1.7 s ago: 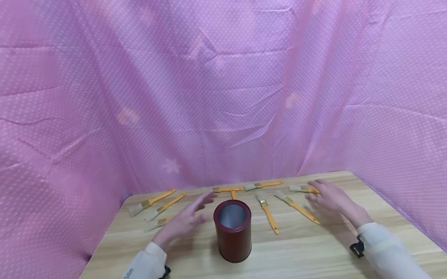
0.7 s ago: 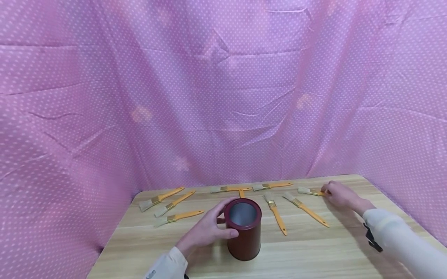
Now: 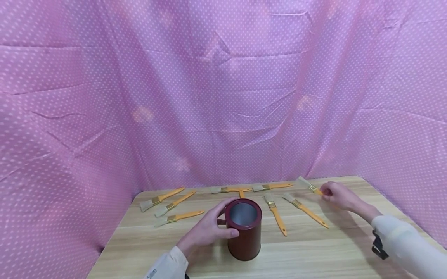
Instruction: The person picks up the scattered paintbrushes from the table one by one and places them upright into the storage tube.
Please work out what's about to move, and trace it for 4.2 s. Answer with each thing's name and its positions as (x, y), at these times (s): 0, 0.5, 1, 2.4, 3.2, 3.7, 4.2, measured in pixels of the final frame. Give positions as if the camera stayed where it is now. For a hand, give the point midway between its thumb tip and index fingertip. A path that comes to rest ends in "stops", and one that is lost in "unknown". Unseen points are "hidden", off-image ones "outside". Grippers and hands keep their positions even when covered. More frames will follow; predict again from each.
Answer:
yellow-handled paintbrush: (318, 192) (299, 183) (261, 182) (244, 215) stops
right hand: (317, 195) (295, 189) (257, 191) (288, 195) (303, 211) (304, 215) (299, 212)

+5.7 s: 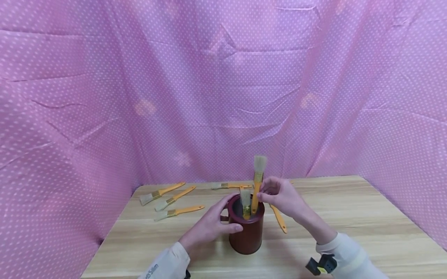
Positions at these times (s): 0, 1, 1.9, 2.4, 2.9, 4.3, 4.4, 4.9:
yellow-handled paintbrush: (257, 184) (241, 215) stops
yellow-handled paintbrush: (277, 215) (277, 215) (276, 211) (277, 213) (276, 213) (265, 176) (263, 178) (257, 186)
right hand: (255, 195) (265, 189) (273, 214) (275, 215) (274, 215) (261, 185) (259, 187) (254, 195)

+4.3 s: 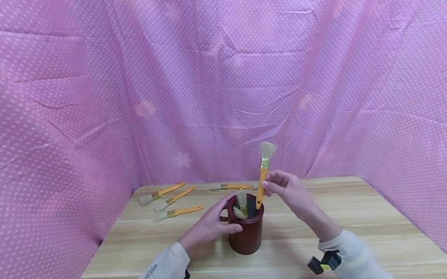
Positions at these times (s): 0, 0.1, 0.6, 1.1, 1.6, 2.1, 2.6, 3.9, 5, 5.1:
yellow-handled paintbrush: (263, 175) (262, 177) (255, 185) (247, 207) hidden hidden hidden hidden hidden hidden
yellow-handled paintbrush: (267, 182) (267, 182) (267, 182) (267, 182) (267, 182) (267, 182) (271, 184) (269, 183) (266, 172) (264, 172)
right hand: (259, 184) (257, 185) (253, 193) (251, 195) (258, 184) (267, 176) (269, 186) (267, 186) (263, 176) (261, 176)

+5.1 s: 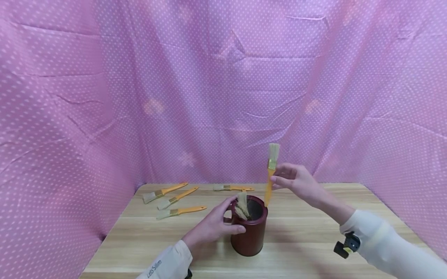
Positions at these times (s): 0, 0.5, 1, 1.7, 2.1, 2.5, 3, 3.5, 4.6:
dark red storage tube with handle: (249, 226) (249, 226) (249, 227) (248, 226) (240, 224) (226, 217) (220, 212) stops
yellow-handled paintbrush: (271, 175) (259, 191) (248, 209) hidden hidden hidden hidden hidden hidden
yellow-handled paintbrush: hidden hidden hidden hidden (245, 198) (245, 198) (247, 206) (255, 210) (244, 171)
left hand: (240, 210) (240, 209) (240, 210) (240, 210) (230, 208) (215, 202) (209, 198) stops
right hand: (267, 178) (255, 195) (253, 196) (246, 182) (241, 181) (237, 184) (243, 195) (252, 203) (240, 184)

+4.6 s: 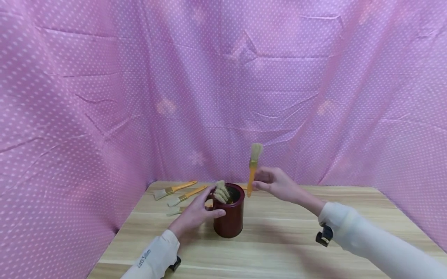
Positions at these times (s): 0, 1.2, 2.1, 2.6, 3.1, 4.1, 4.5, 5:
dark red storage tube with handle: (228, 211) (228, 211) (269, 215) (289, 218) (292, 217) (292, 212) (290, 210) (288, 208)
yellow-handled paintbrush: (253, 170) (228, 196) hidden hidden hidden hidden hidden hidden
yellow-handled paintbrush: (244, 187) (244, 187) (244, 187) (244, 187) (245, 188) (239, 194) (239, 202) (239, 199)
left hand: (218, 196) (219, 196) (228, 204) (246, 198) (253, 192) (237, 196) (236, 199) (235, 201)
right hand: (248, 183) (228, 194) (271, 200) (293, 202) (295, 202) (294, 198) (293, 195) (292, 194)

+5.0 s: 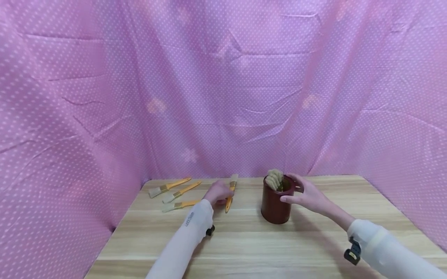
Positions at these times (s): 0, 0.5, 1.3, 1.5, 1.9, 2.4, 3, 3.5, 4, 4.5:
dark red storage tube with handle: (277, 199) (273, 197) stops
yellow-handled paintbrush: (231, 193) (239, 179) (267, 161) (269, 163) (269, 170) (269, 172) (270, 178) hidden hidden hidden
left hand: (227, 195) (237, 181) (265, 165) (266, 167) (266, 169) (267, 175) (249, 179) (212, 188) (196, 195) (195, 203)
right hand: (280, 185) (275, 183) (270, 181) stops

